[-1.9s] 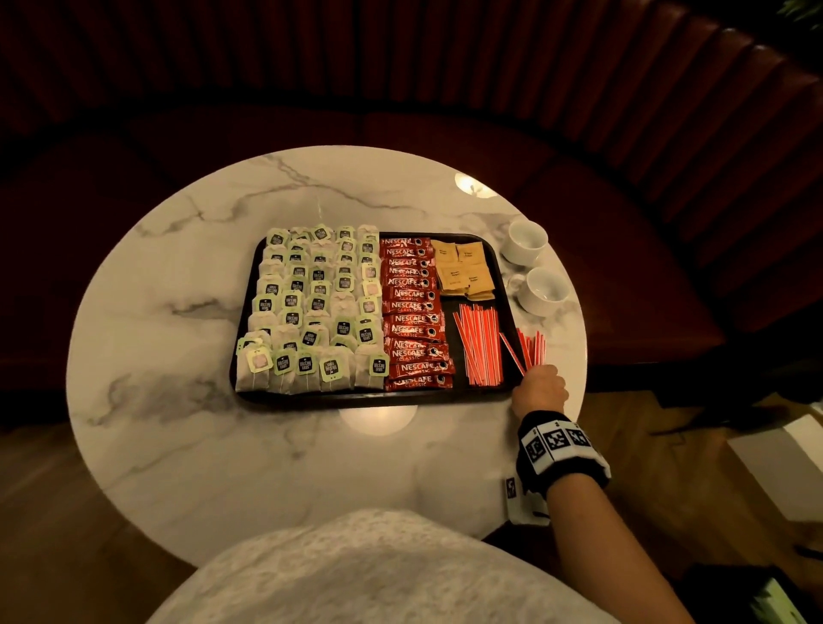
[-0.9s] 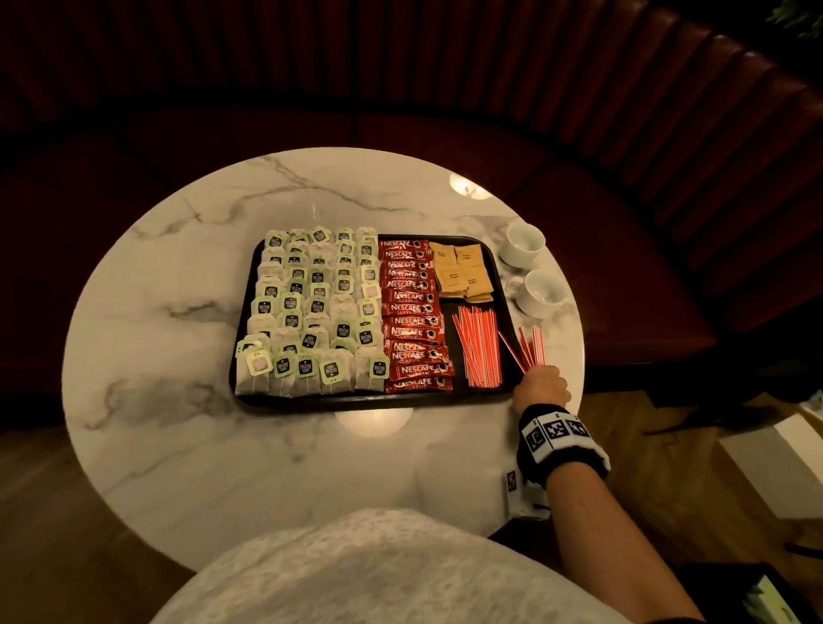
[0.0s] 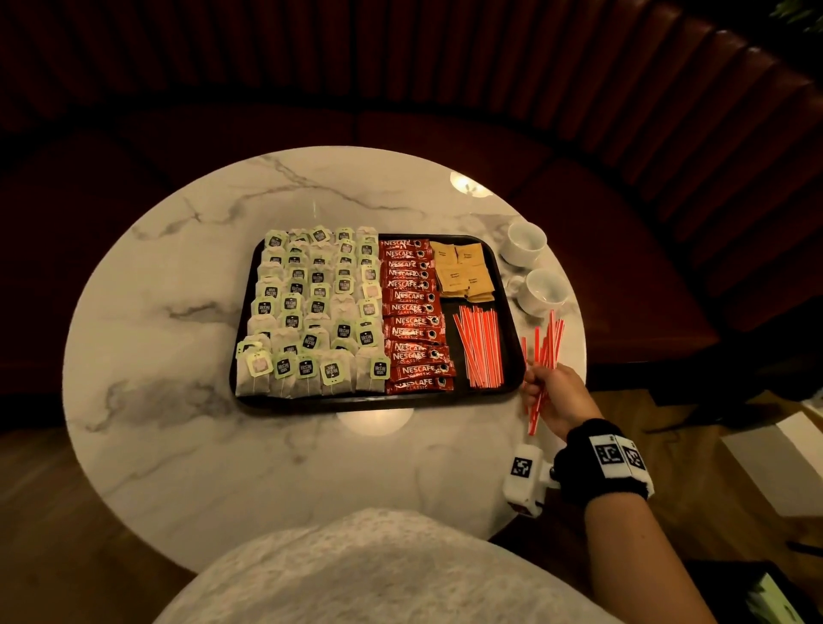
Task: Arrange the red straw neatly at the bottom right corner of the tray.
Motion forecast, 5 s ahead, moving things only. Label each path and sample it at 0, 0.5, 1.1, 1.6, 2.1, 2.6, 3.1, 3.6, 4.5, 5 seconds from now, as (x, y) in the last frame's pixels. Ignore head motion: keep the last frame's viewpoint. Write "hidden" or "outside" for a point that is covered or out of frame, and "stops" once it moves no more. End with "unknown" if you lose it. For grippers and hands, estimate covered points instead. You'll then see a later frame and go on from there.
bunch of red straws: hidden hidden (445, 300) (420, 326) (472, 286) (473, 285) (470, 284) (477, 298) hidden hidden

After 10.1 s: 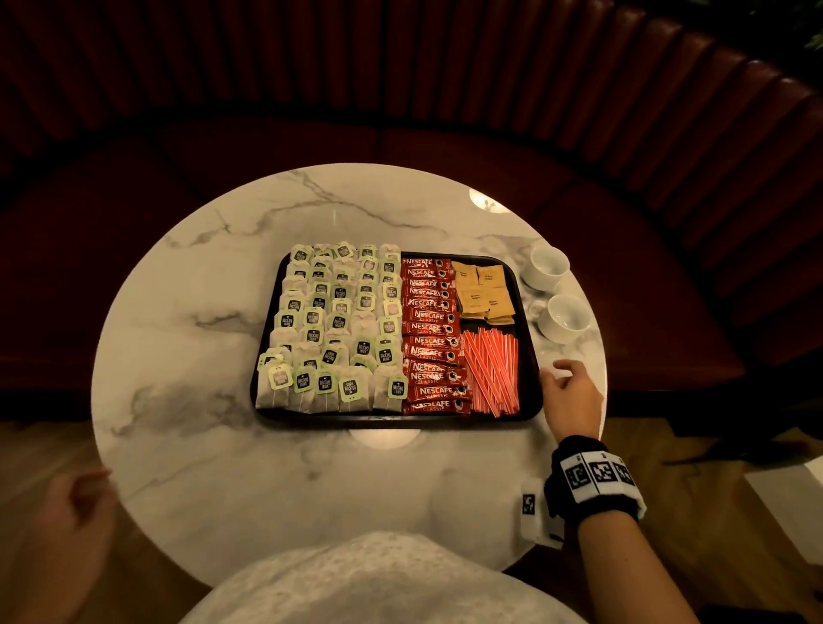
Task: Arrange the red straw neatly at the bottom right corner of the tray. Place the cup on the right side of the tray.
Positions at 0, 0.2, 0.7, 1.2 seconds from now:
black serving tray: (396, 337) (396, 337) (395, 339) (359, 312)

